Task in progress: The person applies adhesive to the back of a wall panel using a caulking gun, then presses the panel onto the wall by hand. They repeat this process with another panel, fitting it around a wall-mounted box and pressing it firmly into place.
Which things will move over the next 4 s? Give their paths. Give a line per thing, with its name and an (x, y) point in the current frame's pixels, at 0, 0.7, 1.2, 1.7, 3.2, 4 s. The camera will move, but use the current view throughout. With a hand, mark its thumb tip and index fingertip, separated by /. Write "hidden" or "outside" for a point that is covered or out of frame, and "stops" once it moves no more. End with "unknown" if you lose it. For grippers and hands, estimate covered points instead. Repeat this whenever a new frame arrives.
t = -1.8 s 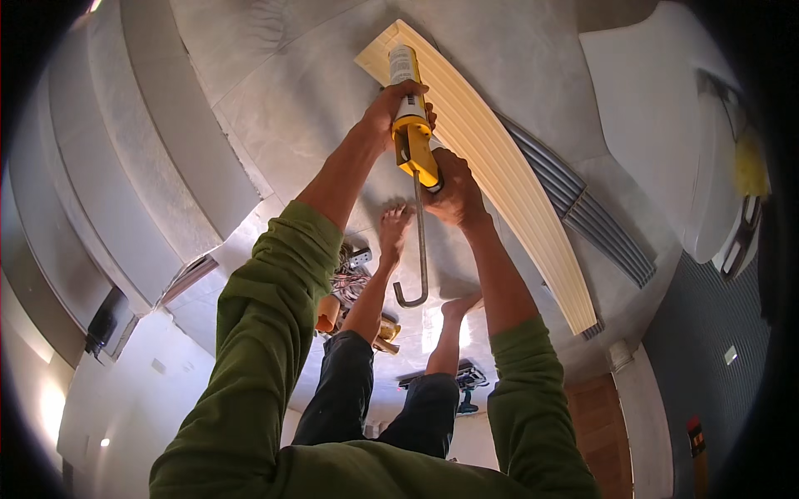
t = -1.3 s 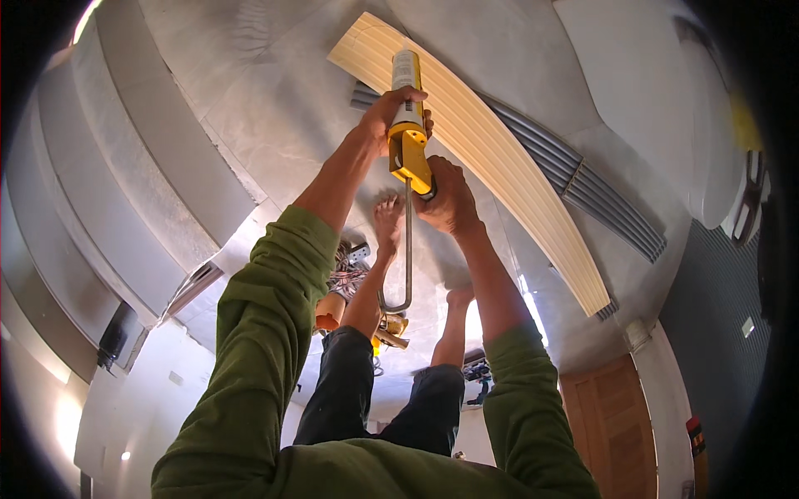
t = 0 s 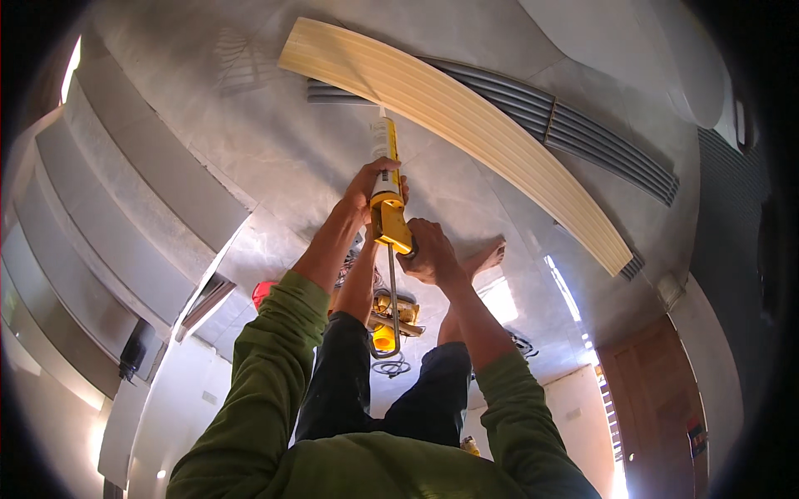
yellow caulking gun: (387, 193) (438, 167) (469, 188) (463, 227) (534, 232) (528, 270)
left hand: (395, 159)/(399, 165) (455, 138)/(453, 147) (489, 163)/(485, 171) (482, 206)/(477, 210) (558, 220)/(550, 222) (550, 258)/(542, 269)
right hand: (401, 250)/(406, 229) (441, 228)/(447, 212) (464, 243)/(473, 234) (455, 278)/(464, 269) (513, 275)/(525, 268) (502, 310)/(512, 300)

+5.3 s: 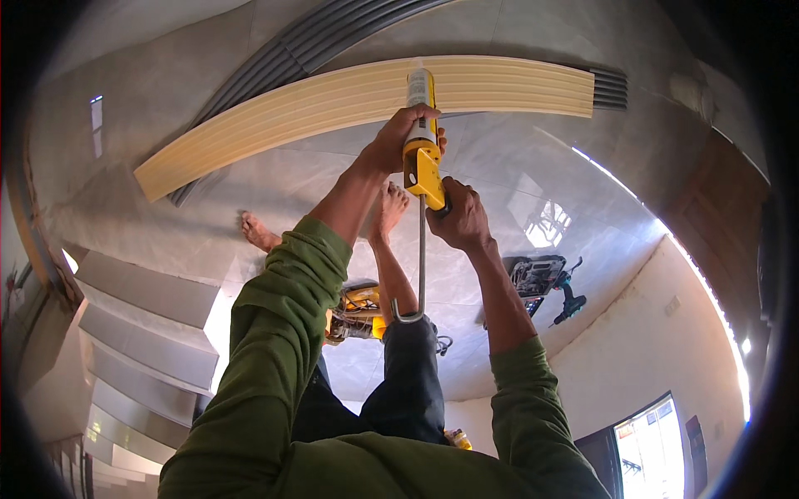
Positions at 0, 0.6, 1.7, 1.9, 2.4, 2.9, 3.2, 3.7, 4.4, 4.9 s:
yellow caulking gun: (422, 137) (457, 167) (490, 155) (497, 137) (503, 128) (521, 142) (515, 171) (524, 175) (557, 130) (570, 126)
left hand: (435, 110)/(438, 116) (475, 144)/(472, 149) (512, 136)/(505, 140) (516, 117)/(510, 123) (522, 110)/(515, 113) (543, 128)/(534, 132) (537, 153)/(527, 161) (546, 159)/(535, 163) (574, 116)/(565, 120) (589, 114)/(580, 119)
right hand: (431, 201)/(440, 190) (453, 233)/(463, 221) (483, 217)/(493, 208) (495, 197)/(503, 193) (497, 188)/(507, 178) (508, 199)/(518, 193) (505, 225)/(513, 220) (508, 230)/(519, 222) (546, 183)/(553, 176) (558, 176)/(564, 171)

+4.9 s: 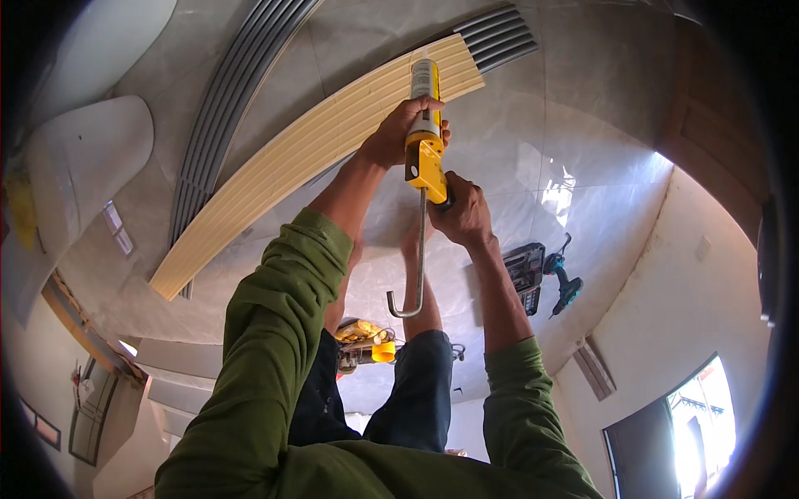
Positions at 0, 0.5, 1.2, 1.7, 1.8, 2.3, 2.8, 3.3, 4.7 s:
yellow caulking gun: (424, 130) (456, 155) (486, 167) (489, 126) (488, 119) (480, 117) (481, 170) (457, 226) (405, 217)
short fluted panel, grey with tan back: (237, 77) (237, 77) (237, 77) (237, 77) (237, 77) (237, 77) (237, 77) (237, 77) (210, 74)
left hand: (440, 102)/(442, 110) (470, 128)/(464, 133) (498, 140)/(491, 148) (496, 101)/(491, 105) (492, 94)/(490, 99) (483, 90)/(483, 100) (495, 153)/(488, 154) (435, 209)/(443, 199) (153, 184)/(134, 181)
right hand: (432, 196)/(440, 185) (456, 216)/(465, 211) (480, 228)/(489, 221) (490, 191)/(498, 181) (489, 184)/(497, 174) (488, 179)/(494, 169) (483, 263)/(491, 201) (446, 224)/(441, 212) (404, 217)/(410, 197)

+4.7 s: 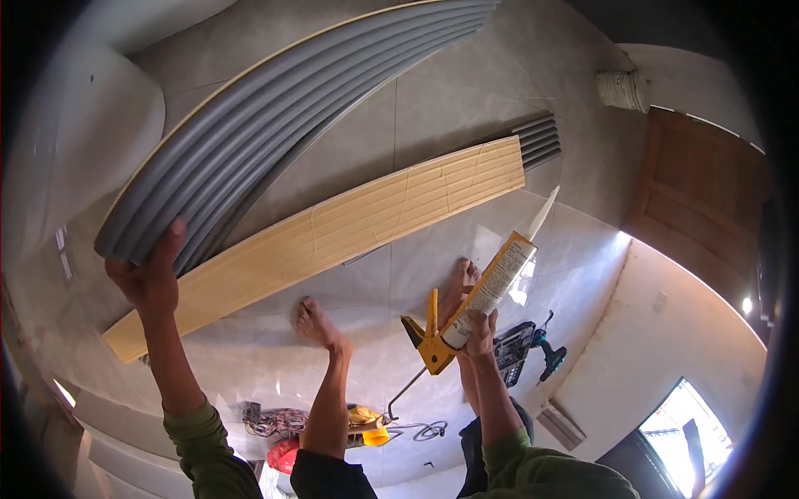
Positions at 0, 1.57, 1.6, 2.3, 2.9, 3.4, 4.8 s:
yellow caulking gun: (474, 309) (464, 70) (462, 70) (464, 89) stops
long fluted panel, grey with tan back: (340, 228) (340, 228) (340, 228) (294, 247) (343, 284) (603, 454) hidden
short fluted panel, grey with tan back: (287, 94) (316, 81) stops
left hand: (169, 217)/(136, 203) (210, 266)/(202, 250) (218, 282)/(206, 269) (232, 293)/(235, 287) (238, 375)/(235, 359) outside unknown
right hand: (472, 309)/(466, 288) (459, 80)/(462, 58) (456, 79)/(460, 57) (341, 275)/(340, 272) (367, 312)/(360, 292) (544, 446)/(535, 413) unknown

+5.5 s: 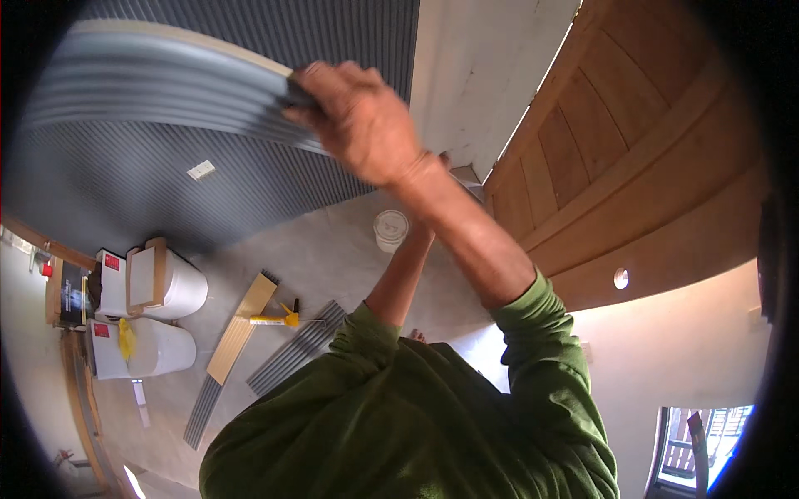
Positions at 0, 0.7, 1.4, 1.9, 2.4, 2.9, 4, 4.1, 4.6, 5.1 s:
long fluted panel, grey with tan back: (306, 115) (465, 109) (508, 81) (475, 54) (455, 45) (450, 46) (440, 37) (444, 38) (441, 45) (442, 60)
left hand: (441, 162)/(420, 153) (447, 118)/(429, 125) (460, 86)/(447, 100) (460, 87)/(450, 94) (451, 81)/(442, 86) (448, 82)/(439, 87) (445, 63)/(434, 69) (445, 60)/(434, 66) (441, 53)/(427, 59) (438, 50)/(423, 54)
right hand: (301, 109)/(307, 90) (509, 24)/(523, 25) (518, 53)/(526, 61) (504, 59)/(502, 62) (488, 55)/(486, 60) (484, 53)/(482, 59) (477, 39)/(478, 46) (478, 39)/(478, 45) (473, 31)/(473, 38) (468, 26)/(469, 34)

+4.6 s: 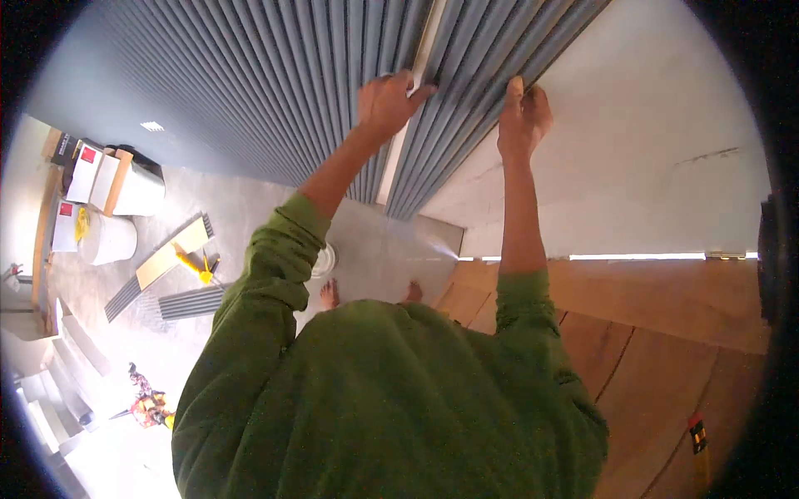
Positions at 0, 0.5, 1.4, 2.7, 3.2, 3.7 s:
long fluted panel, grey with tan back: (477, 62) (456, 93) (458, 93) (492, 15) outside outside
left hand: (433, 88)/(405, 89) (428, 82)/(400, 79) (435, 75)/(409, 68) (434, 42)/(397, 21) outside outside
right hand: (516, 77)/(514, 88) (498, 67)/(498, 80) (513, 73)/(515, 83) (499, 73)/(523, 87) (495, 76)/(519, 73) (489, 81)/(527, 58)

